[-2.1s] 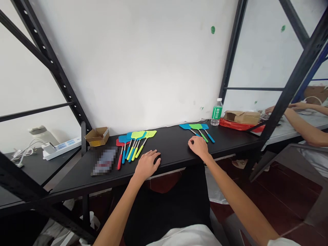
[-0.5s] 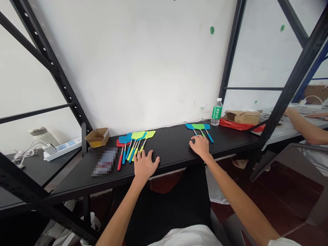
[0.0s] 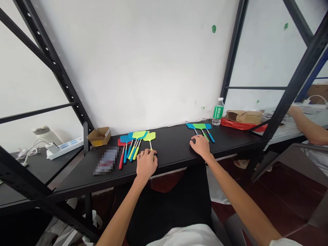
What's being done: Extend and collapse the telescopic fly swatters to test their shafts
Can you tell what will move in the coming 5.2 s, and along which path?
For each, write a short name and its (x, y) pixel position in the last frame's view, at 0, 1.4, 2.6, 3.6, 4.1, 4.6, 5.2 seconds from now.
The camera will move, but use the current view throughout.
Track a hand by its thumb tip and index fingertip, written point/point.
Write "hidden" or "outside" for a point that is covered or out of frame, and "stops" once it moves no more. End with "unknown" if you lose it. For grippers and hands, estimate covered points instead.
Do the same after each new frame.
neon yellow fly swatter: (151, 143) (169, 144) (171, 148) (169, 146) (170, 149) (168, 144) (169, 148)
right hand: (192, 141)/(192, 139) (186, 136)/(183, 136) (183, 148)/(180, 145) (188, 134)/(182, 137) (184, 144)/(180, 142) (188, 135)/(184, 134) (186, 142)/(184, 138)

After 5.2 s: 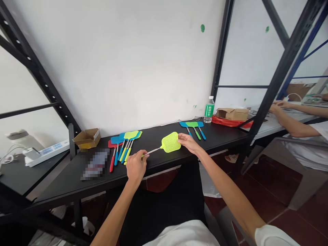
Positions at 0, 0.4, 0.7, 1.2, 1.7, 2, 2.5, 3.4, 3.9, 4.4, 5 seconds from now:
right hand: (177, 141)/(175, 138) (178, 136)/(176, 134) (174, 142)/(171, 140) (175, 140)/(173, 138) (177, 137)/(172, 140) (176, 137)/(171, 142) (174, 145)/(173, 142) (175, 141)/(172, 137) (174, 142)/(172, 145) (176, 140)/(173, 141) (173, 143)/(170, 142)

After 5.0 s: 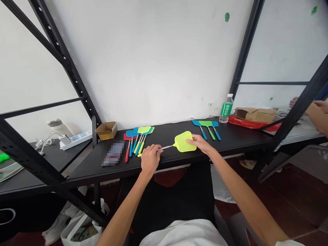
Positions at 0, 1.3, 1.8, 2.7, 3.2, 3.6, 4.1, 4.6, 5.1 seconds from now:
right hand: (187, 140)/(183, 139) (191, 133)/(186, 134) (187, 140)/(184, 138) stops

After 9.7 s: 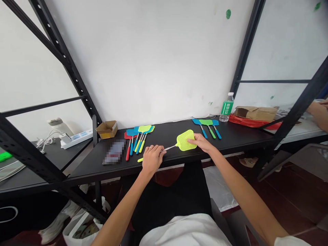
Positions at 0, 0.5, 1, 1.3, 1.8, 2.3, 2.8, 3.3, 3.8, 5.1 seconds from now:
left hand: (165, 151)/(164, 151) (165, 150)/(163, 151) (165, 150)/(163, 152) (165, 150)/(163, 151) (165, 150)/(163, 151) (165, 150)/(163, 151) (165, 151)/(164, 151) (165, 151)/(164, 150) (166, 151)/(164, 150) (155, 147)/(156, 146)

